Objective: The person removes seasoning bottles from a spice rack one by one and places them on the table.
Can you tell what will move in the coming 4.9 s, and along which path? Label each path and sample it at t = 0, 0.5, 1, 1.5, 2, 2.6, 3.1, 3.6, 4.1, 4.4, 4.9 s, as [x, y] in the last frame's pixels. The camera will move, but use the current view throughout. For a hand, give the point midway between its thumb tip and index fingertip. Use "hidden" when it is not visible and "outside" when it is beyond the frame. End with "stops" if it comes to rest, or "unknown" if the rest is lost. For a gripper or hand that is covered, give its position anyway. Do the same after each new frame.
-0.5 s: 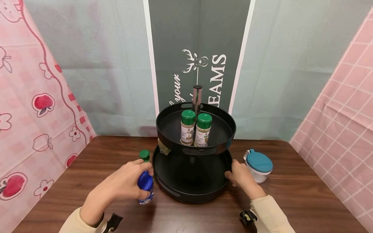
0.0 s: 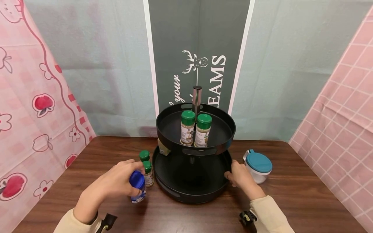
blue-lidded jar: [138, 186] [133, 182] [132, 176] [131, 173] stops
left hand: [145, 187] [139, 180] [137, 173] [136, 169] [136, 169] [137, 168] [138, 172] [144, 185] [154, 197] [154, 197] [159, 200]
right hand: [236, 169] [236, 169] [235, 169] [235, 169] [235, 169] [235, 168] [231, 166] [213, 180] [203, 199] [204, 199] [208, 199]

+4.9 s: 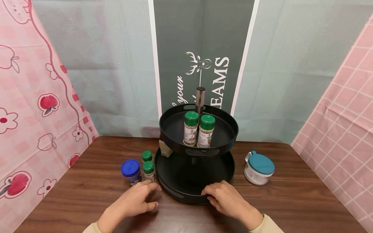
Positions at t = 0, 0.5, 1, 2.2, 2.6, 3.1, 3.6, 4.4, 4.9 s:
left hand: [161, 200] [175, 208] [189, 220] [177, 207] [165, 200] [160, 199] [168, 205] [191, 221] [194, 224]
right hand: [210, 200] [224, 195] [232, 188] [215, 193] [204, 199] [204, 201] [212, 199] [232, 187] [235, 183]

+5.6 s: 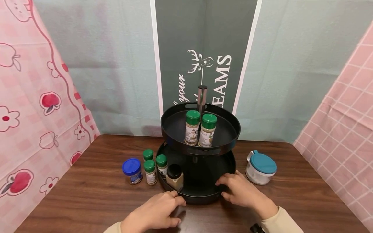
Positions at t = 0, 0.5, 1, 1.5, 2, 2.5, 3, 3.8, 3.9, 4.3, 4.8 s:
left hand: [186, 218] [176, 210] [164, 199] [164, 200] [171, 207] [181, 214] [185, 215] [184, 214] [185, 214] [185, 209] [184, 197]
right hand: [223, 192] [208, 197] [201, 201] [202, 202] [210, 202] [218, 200] [222, 198] [230, 178] [233, 176] [238, 176] [237, 176]

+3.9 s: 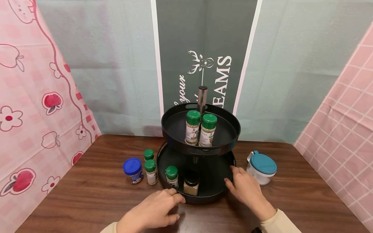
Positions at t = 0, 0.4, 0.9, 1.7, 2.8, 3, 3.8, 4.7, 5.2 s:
small green-capped spice bottle: [172, 177] [172, 177] [172, 177] [172, 177] [171, 176] [171, 174] [167, 173] [150, 181] [143, 183]
left hand: [185, 213] [185, 208] [184, 197] [180, 178] [179, 174] [179, 170] [174, 169] [155, 178] [149, 180]

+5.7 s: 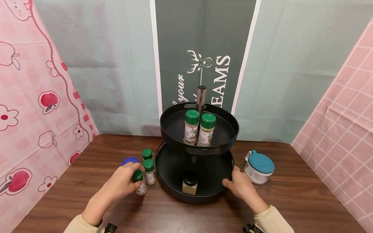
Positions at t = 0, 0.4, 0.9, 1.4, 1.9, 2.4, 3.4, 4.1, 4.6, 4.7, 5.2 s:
left hand: [145, 178] [145, 177] [144, 177] [145, 177] [151, 174] [163, 174] [189, 179] [201, 184] stops

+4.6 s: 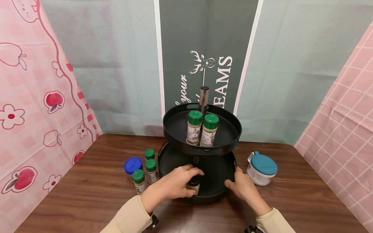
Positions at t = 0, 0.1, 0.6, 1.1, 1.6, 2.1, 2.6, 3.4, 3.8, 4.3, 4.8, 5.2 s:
black-capped square spice bottle: [194, 184] [194, 184] [192, 182] [188, 177] [184, 176] [168, 176] [157, 180] [139, 192] [127, 192] [120, 186] [119, 184] [119, 183]
left hand: [203, 185] [203, 186] [202, 183] [198, 176] [194, 175] [177, 175] [165, 178] [145, 191] [133, 191] [125, 183] [123, 182] [123, 181]

